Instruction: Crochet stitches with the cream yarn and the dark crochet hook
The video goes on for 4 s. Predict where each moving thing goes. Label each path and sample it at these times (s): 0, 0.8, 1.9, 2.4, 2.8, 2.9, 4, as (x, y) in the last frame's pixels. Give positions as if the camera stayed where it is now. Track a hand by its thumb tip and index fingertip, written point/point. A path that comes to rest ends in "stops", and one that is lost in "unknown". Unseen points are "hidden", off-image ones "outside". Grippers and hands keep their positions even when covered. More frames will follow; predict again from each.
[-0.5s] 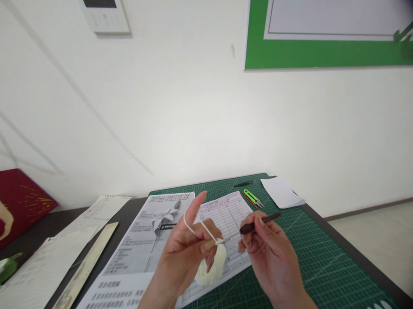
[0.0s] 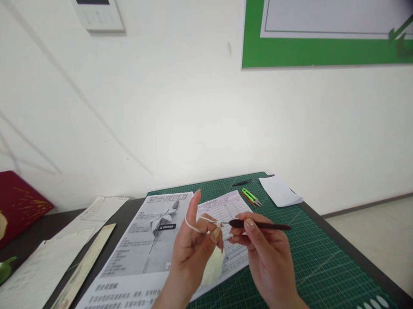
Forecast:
dark crochet hook: (252, 225) (252, 236) (241, 223) (228, 246) (250, 239) (249, 236) (244, 224)
cream yarn crochet piece: (219, 226) (208, 234) (216, 233) (215, 234) (206, 237) (205, 238) (217, 244)
left hand: (214, 230)/(196, 194) (203, 237)/(203, 191) (219, 242)/(210, 201) (213, 237)/(213, 196) (200, 242)/(214, 197) (198, 242)/(213, 198) (213, 252)/(216, 202)
right hand: (245, 225)/(240, 219) (248, 239)/(243, 230) (241, 218)/(233, 218) (231, 264)/(225, 252) (248, 244)/(243, 237) (250, 237)/(246, 232) (244, 219)/(236, 221)

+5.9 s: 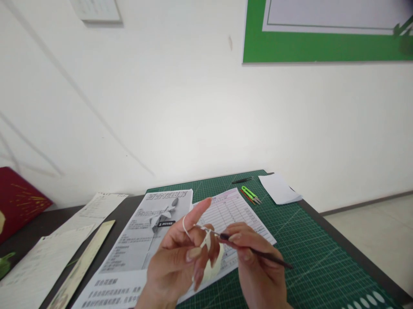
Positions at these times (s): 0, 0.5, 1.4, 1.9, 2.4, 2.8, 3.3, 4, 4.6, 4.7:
dark crochet hook: (245, 247) (235, 240) (245, 247) (247, 248) (254, 253) (262, 267) (223, 272) (256, 253) (243, 225) (241, 222)
cream yarn crochet piece: (207, 239) (203, 267) (204, 276) (204, 277) (202, 273) (202, 269) (208, 240) (205, 240) (214, 241) (214, 236)
left hand: (198, 250)/(210, 202) (194, 275)/(224, 228) (192, 283)/(230, 237) (191, 284)/(227, 237) (192, 283)/(227, 233) (196, 275)/(224, 225) (200, 244)/(201, 199) (198, 244)/(201, 209) (212, 247)/(217, 230) (214, 243)/(219, 225)
right hand: (241, 254)/(235, 248) (245, 229)/(235, 239) (260, 241)/(247, 254) (263, 242)/(251, 254) (267, 256)/(251, 264) (265, 274)/(245, 274) (217, 279)/(208, 298) (253, 257)/(239, 252) (248, 216)/(241, 218) (247, 216)/(239, 216)

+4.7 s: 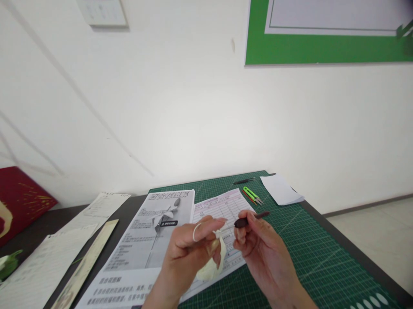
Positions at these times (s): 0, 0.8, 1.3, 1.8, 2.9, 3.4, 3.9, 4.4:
dark crochet hook: (244, 221) (231, 246) (248, 236) (248, 232) (246, 220) (254, 248) (247, 241) (249, 234)
cream yarn crochet piece: (217, 235) (210, 224) (210, 236) (207, 243) (216, 230) (219, 228) (212, 234) (206, 241)
left hand: (218, 242)/(222, 224) (207, 227)/(206, 195) (203, 243)/(217, 207) (198, 247)/(214, 216) (220, 241)/(219, 214) (218, 233)/(216, 201) (205, 243)/(216, 200) (196, 251)/(218, 206)
right hand: (250, 216)/(241, 215) (231, 259)/(224, 246) (247, 239)/(243, 229) (253, 233)/(249, 230) (245, 216)/(238, 214) (239, 245)/(235, 232) (243, 243)/(237, 236) (252, 235)/(248, 229)

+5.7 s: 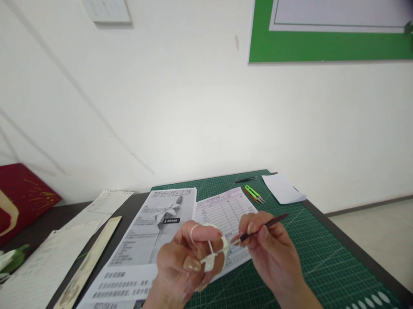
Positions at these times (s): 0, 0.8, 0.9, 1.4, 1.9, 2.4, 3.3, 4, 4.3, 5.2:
dark crochet hook: (252, 233) (238, 220) (237, 217) (232, 208) (236, 214) (240, 214) (241, 218) (241, 220) (239, 218) (238, 226)
cream yarn crochet piece: (209, 262) (223, 227) (222, 225) (219, 220) (223, 225) (226, 226) (226, 230) (228, 232) (223, 226) (214, 235)
left hand: (203, 266)/(225, 234) (226, 237)/(230, 200) (225, 234)/(228, 198) (223, 223)/(227, 200) (218, 226)/(218, 194) (221, 231)/(224, 198) (216, 232)/(216, 194) (220, 234)/(219, 195) (215, 231)/(214, 194) (204, 234)/(208, 196)
right hand: (260, 228)/(254, 232) (227, 220)/(221, 218) (225, 217)/(219, 216) (220, 210)/(214, 217) (228, 215)/(225, 219) (233, 218)/(231, 221) (233, 225)/(231, 228) (233, 225)/(230, 227) (232, 219)/(228, 220) (230, 230)/(225, 228)

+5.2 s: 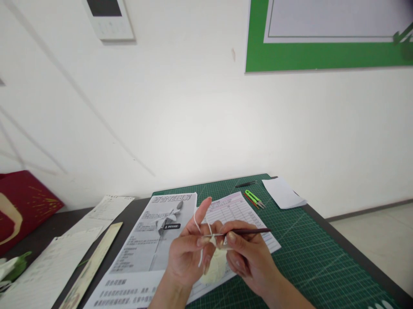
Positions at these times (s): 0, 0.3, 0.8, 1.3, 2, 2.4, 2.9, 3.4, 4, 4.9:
dark crochet hook: (236, 232) (235, 231) (242, 226) (248, 247) (237, 238) (237, 240) (242, 243) (248, 241) (272, 268) (243, 270)
cream yarn crochet piece: (213, 241) (211, 243) (213, 228) (216, 222) (211, 248) (210, 262) (210, 270) (209, 271) (210, 262) (212, 258)
left hand: (203, 240)/(207, 202) (203, 241)/(207, 197) (207, 231)/(200, 193) (212, 228)/(196, 198) (200, 245)/(196, 191) (200, 260)/(198, 198) (198, 267)/(201, 201) (199, 267)/(200, 203) (200, 258)/(203, 197) (202, 260)/(210, 199)
right hand: (229, 236)/(224, 234) (235, 224)/(224, 227) (237, 228)/(237, 223) (237, 244)/(232, 234) (239, 246)/(235, 235) (245, 237)/(239, 238) (252, 238)/(244, 242) (257, 238)/(248, 243) (264, 277)/(249, 266) (263, 296)/(246, 282)

